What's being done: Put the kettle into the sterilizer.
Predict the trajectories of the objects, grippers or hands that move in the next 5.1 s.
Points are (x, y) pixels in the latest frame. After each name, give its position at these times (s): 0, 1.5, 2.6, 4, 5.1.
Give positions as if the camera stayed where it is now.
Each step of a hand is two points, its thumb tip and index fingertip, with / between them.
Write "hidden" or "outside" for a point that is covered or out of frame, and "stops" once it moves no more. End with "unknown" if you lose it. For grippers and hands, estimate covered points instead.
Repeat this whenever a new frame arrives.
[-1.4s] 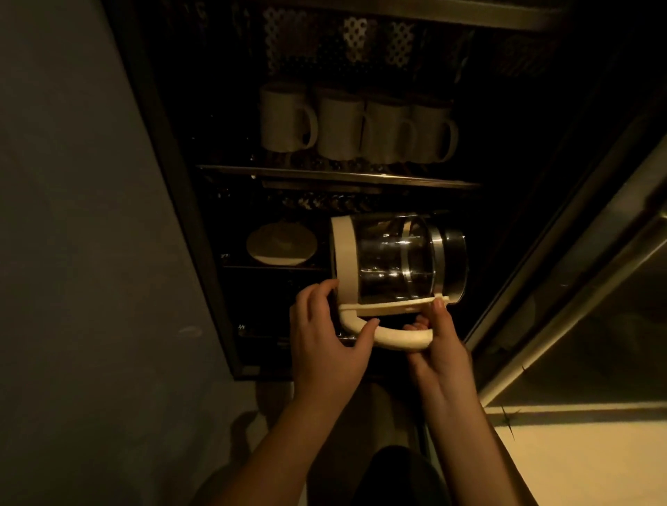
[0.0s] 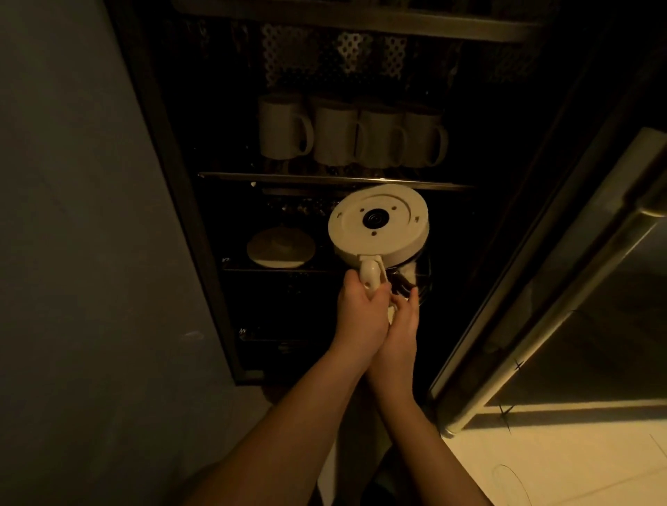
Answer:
glass kettle with white handle: (379, 242) (376, 223) (381, 222) (393, 223) (393, 223)
left hand: (386, 279)/(375, 264) (391, 246)/(359, 211) (379, 267)/(364, 225) (374, 260)/(355, 227) unknown
right hand: (361, 306)/(390, 283) (398, 241)/(408, 228) (407, 246)/(422, 231) (386, 261)/(400, 234) unknown

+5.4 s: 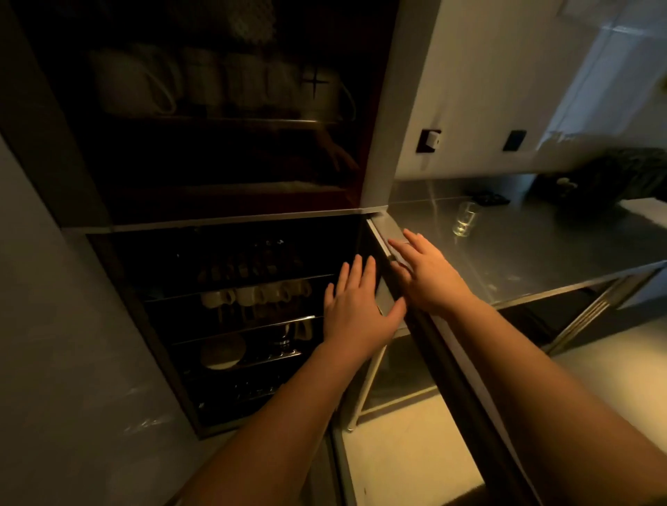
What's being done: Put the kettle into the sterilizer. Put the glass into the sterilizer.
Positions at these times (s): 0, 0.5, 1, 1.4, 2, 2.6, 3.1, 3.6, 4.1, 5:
sterilizer door with recessed steel handle: (427, 376) (436, 405) (371, 411) (283, 403) (270, 363) (275, 338) (271, 334) (272, 332) (280, 313) (280, 313)
left hand: (402, 293)/(370, 250) (464, 332)/(418, 276) (396, 331)/(382, 278) (305, 311)/(328, 270) (292, 286)/(277, 236) (265, 280)/(243, 243) (263, 279)/(240, 239) (262, 278)/(238, 238) (279, 264)/(258, 231) (451, 334)/(432, 304)
right hand: (393, 262)/(390, 234) (444, 303)/(409, 274) (389, 294)/(369, 270) (346, 289)/(324, 256) (296, 290)/(279, 259) (276, 278)/(264, 236) (263, 277)/(262, 234) (264, 274)/(262, 232) (294, 267)/(298, 235) (473, 343)/(488, 328)

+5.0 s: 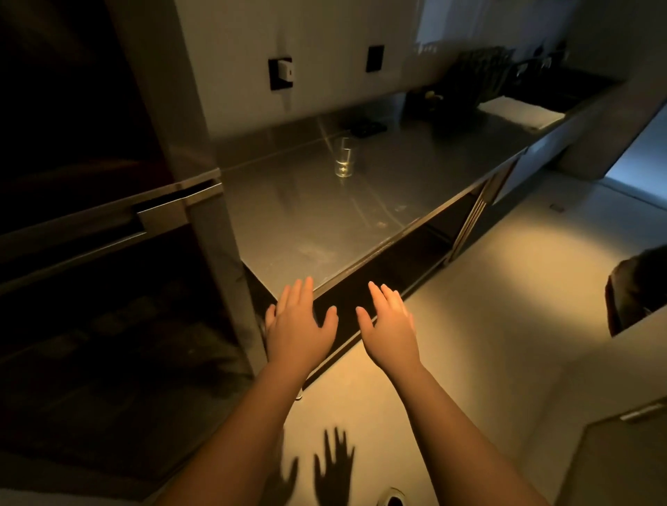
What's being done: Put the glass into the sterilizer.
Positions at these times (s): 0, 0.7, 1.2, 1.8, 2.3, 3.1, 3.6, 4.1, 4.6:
clear drinking glass: (345, 158) (345, 158) (345, 158) (345, 158) (345, 152) (306, 190) (295, 302) (247, 436) (50, 461)
left hand: (333, 303)/(309, 273) (388, 229)/(363, 212) (365, 181)/(343, 169) (360, 158)/(329, 146) (359, 145)/(338, 144) (327, 185)/(301, 185) (318, 288)/(277, 320) (291, 404)/(211, 485) (127, 425)/outside
right hand: (359, 303)/(372, 279) (407, 232)/(409, 214) (379, 183)/(381, 169) (355, 158)/(363, 142) (348, 156)/(347, 139) (323, 191)/(304, 168) (339, 301)/(287, 278) (310, 441)/(227, 405) (93, 487)/(5, 430)

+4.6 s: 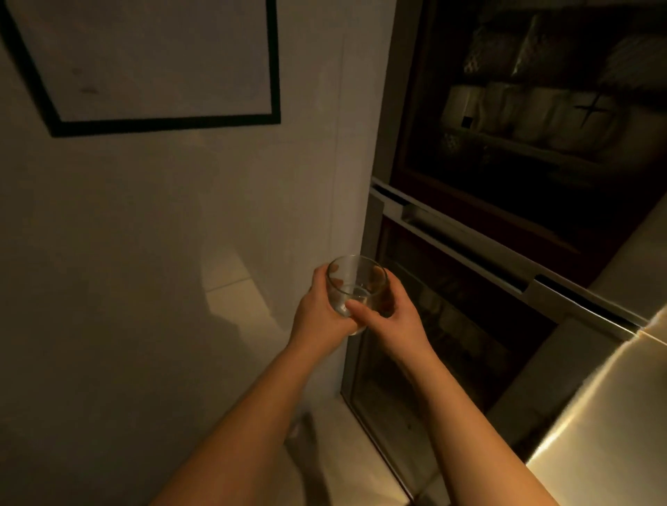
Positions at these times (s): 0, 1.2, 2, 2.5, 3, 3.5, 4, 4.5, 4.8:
clear drinking glass: (356, 289) (365, 226) (304, 286) (265, 469) outside hidden hidden hidden hidden
red-bordered patterned glass sterilizer door: (521, 125) (518, 122) (473, 117) (451, 141) (445, 152) (430, 156) (423, 151) (380, 168) (380, 168)
left hand: (372, 315)/(338, 265) (379, 243)/(358, 206) (334, 310)/(286, 265) outside/(220, 443) outside unknown
right hand: (344, 301)/(368, 264) (461, 206)/(458, 223) (421, 245)/(417, 243) (437, 316)/(423, 312) (514, 416)/(508, 427) outside/(554, 469) outside/(600, 499) outside unknown

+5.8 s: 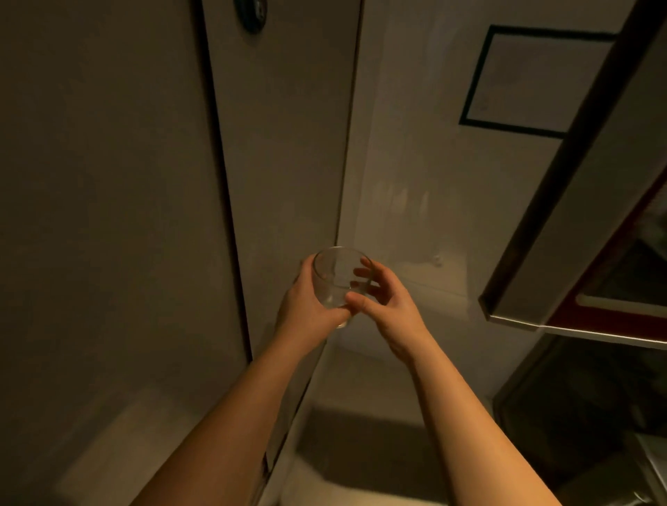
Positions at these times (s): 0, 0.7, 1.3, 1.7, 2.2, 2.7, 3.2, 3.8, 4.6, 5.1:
clear drinking glass: (342, 280) (412, 251) (456, 246) (495, 249) (574, 275) (624, 303) (636, 274) outside outside outside
left hand: (359, 307)/(325, 255) (423, 266)/(408, 236) (462, 259)/(450, 226) (493, 261)/(490, 225) (555, 278)/(573, 246) (594, 292)/(636, 272) (605, 265)/(647, 246) outside outside outside
right hand: (343, 300)/(359, 263) (410, 256)/(427, 238) (453, 247)/(473, 236) (486, 247)/(512, 238) (554, 263)/(591, 261) (597, 283)/(631, 273) (612, 248)/(651, 241) outside outside outside

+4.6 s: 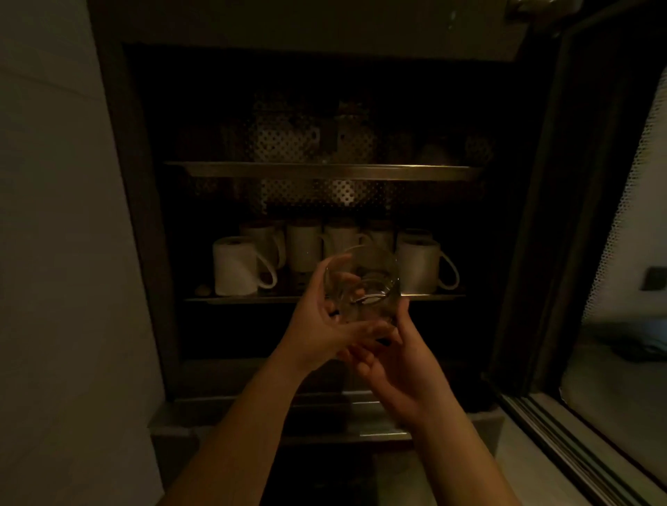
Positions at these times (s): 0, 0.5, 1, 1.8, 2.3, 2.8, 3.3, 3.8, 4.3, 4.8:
clear drinking glass: (363, 287) (391, 261) (383, 254) (371, 255) stops
left hand: (380, 330)/(353, 262) (385, 283)/(358, 222) (376, 272)/(366, 228) (372, 269)/(361, 255) (388, 302)/(370, 249) (387, 302)/(370, 249) (378, 293)/(353, 250) (350, 342)/(318, 302) (347, 441)/(303, 388) outside
right hand: (399, 300)/(354, 307) (403, 258)/(430, 234) (376, 263)/(398, 229) (366, 259)/(385, 230) (382, 285)/(384, 255) (380, 283)/(379, 255) (385, 283)/(387, 257) (363, 327)/(361, 302) (366, 412)/(363, 370) outside/(393, 496)

